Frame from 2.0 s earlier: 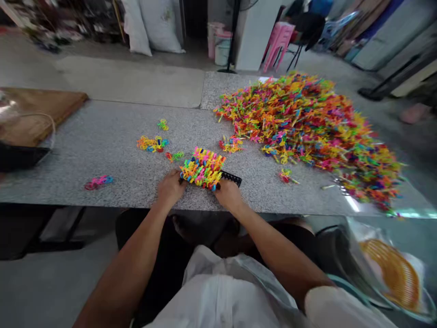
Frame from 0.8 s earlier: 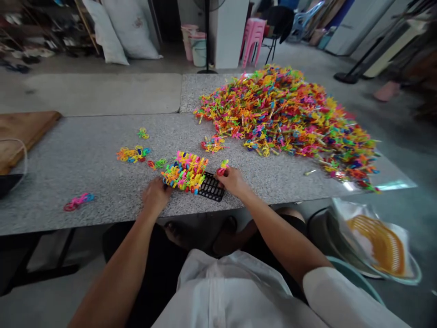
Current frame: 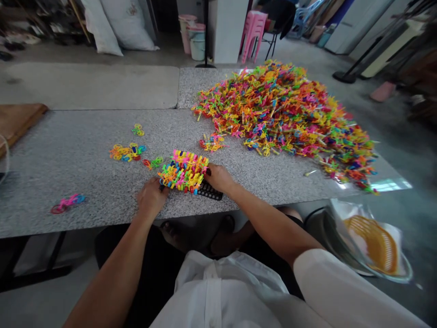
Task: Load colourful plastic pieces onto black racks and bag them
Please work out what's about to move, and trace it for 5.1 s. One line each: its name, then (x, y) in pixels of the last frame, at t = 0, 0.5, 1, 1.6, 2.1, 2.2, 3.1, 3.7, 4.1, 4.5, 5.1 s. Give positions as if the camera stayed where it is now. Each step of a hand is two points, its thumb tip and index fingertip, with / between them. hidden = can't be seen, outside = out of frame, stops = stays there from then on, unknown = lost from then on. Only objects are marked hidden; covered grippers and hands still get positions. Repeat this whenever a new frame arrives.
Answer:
orange and blue plastic piece: hidden hidden hidden (225, 153) (222, 173) (222, 175) (234, 164) (206, 186) (203, 187) (200, 188) hidden
red and yellow plastic piece: hidden hidden hidden (204, 150) (204, 150) (204, 150) (204, 150) (204, 150) (204, 150) (204, 150) (212, 155)
right hand: (205, 173)/(206, 172) (216, 164)/(213, 164) unknown

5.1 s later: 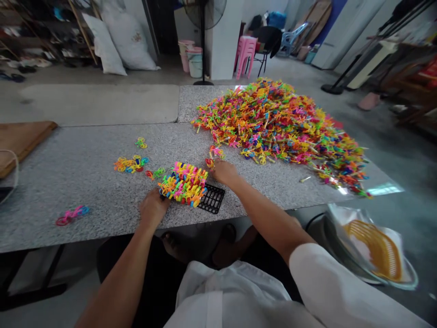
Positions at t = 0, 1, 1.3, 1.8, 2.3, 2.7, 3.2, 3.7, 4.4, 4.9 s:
red and yellow plastic piece: (210, 164) (227, 170) (214, 175) (224, 173) (227, 173) (216, 175) (205, 177) (205, 179) hidden hidden
green, pink and red plastic piece: hidden (212, 165) (212, 165) (212, 165) (212, 165) (212, 165) (212, 165) (212, 165) (216, 165) (227, 173)
right hand: (213, 169)/(213, 164) (219, 179)/(219, 180) (209, 185)/(209, 187) (224, 185)/(225, 184) (235, 180)/(235, 180) (209, 186)/(208, 187) (204, 183)/(205, 181) (206, 187)/(204, 183) (222, 167)/(222, 168) (224, 181)/(228, 184)

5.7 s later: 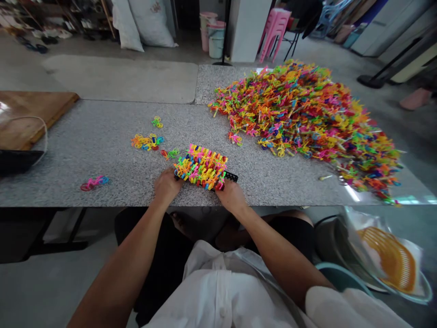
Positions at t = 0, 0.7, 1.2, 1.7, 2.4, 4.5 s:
pink and orange plastic piece: (235, 138) (235, 138) (241, 155) (257, 162) (235, 164) hidden
right hand: (217, 187)/(217, 186) (240, 149)/(239, 146) (243, 158)/(241, 159) (251, 169)/(257, 172) (224, 172)/(226, 176) (240, 151)/(237, 149)

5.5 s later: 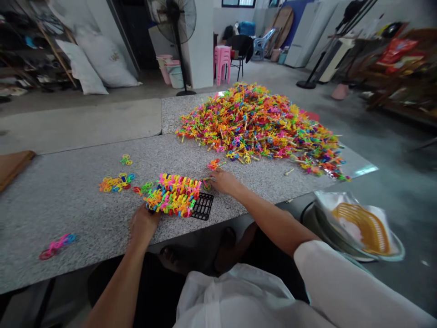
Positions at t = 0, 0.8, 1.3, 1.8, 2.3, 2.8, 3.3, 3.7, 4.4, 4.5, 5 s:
green and red plastic piece: (144, 189) (144, 189) (144, 189) (144, 188) (152, 200) (180, 198) (186, 203) (199, 213) (208, 183) (208, 184) (202, 206)
small pink and green plastic piece: (208, 185) hidden hidden (83, 221) stops
cream plastic stick: hidden hidden (204, 171) (227, 181) (176, 203) (195, 207) (196, 208) (204, 221) hidden hidden hidden
left hand: (159, 207)/(157, 207) (156, 208)/(155, 207) (137, 203)/(136, 196) (143, 192)/(145, 194) (161, 206)/(160, 208) (182, 204)/(182, 208) (188, 208)/(187, 212) (198, 220)/(195, 223) (189, 207)/(191, 202) (190, 204)/(191, 198) (188, 209)/(192, 205)
right hand: (210, 182)/(210, 179) (220, 181)/(218, 181) (211, 164)/(210, 166) (231, 184)/(231, 184) (178, 211)/(180, 208) (194, 211)/(190, 208) (195, 211)/(195, 213) (202, 228)/(202, 227) (202, 192)/(204, 196) (202, 193)/(204, 196) (200, 215)/(200, 218)

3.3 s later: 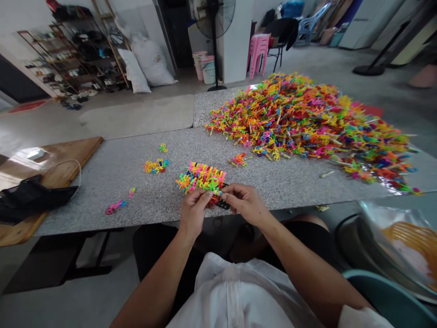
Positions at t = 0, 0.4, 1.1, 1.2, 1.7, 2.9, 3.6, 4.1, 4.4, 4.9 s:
orange, pink and yellow plastic piece: (238, 159) (238, 159) (238, 159) (238, 159) (238, 159) (238, 159) (238, 159) (239, 158) (241, 161) (228, 176)
green and red plastic piece: (212, 187) (222, 199) (232, 175) (232, 176) (224, 195) (215, 194) (215, 192) hidden hidden hidden
cream plastic stick: (221, 192) (226, 207) hidden hidden hidden hidden hidden hidden hidden hidden
left hand: (214, 192)/(212, 196) (221, 204)/(218, 208) (214, 193)/(216, 188) (214, 191)/(216, 185) (212, 195)/(216, 192) (209, 194)/(213, 191) (205, 195)/(209, 190) (160, 206)/(161, 204) (166, 205)/(167, 203) (184, 193)/(173, 182)
right hand: (220, 195)/(219, 197) (224, 212)/(224, 212) (225, 183)/(227, 187) (226, 183)/(227, 187) (222, 202)/(222, 206) (214, 201)/(216, 202) (220, 199)/(220, 200) (250, 160)/(248, 161) (242, 171)/(242, 173) (226, 184)/(226, 185)

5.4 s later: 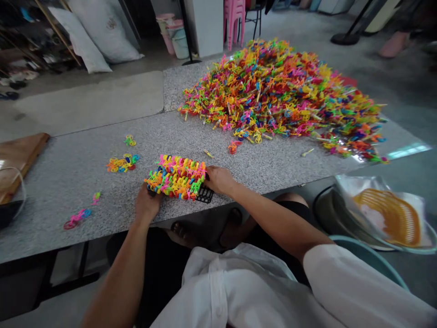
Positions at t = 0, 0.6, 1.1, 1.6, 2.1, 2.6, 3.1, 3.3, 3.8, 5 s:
cream plastic stick: (208, 153) (208, 153) (212, 161) (218, 171) (171, 186) (174, 191) (186, 187) (184, 192) (184, 195) hidden
blue, yellow and teal plastic piece: (128, 161) (128, 161) (128, 161) (127, 164) (134, 171) (175, 190) (182, 187) (182, 188) (185, 192) (160, 184)
left hand: (163, 189)/(157, 182) (162, 189)/(161, 184) (117, 175)/(113, 169) (130, 164)/(131, 161) (123, 177)/(124, 172) (172, 189)/(171, 174) (177, 188)/(170, 166) (180, 191)/(172, 167) (183, 196)/(178, 167) (165, 191)/(148, 168)
right hand: (203, 179)/(204, 176) (212, 170)/(209, 170) (215, 163)/(219, 165) (222, 175)/(226, 176) (180, 189)/(187, 188) (181, 190)/(187, 188) (194, 187)/(196, 187) (194, 188)/(197, 192) (195, 189)/(200, 193) (209, 210)/(210, 208)

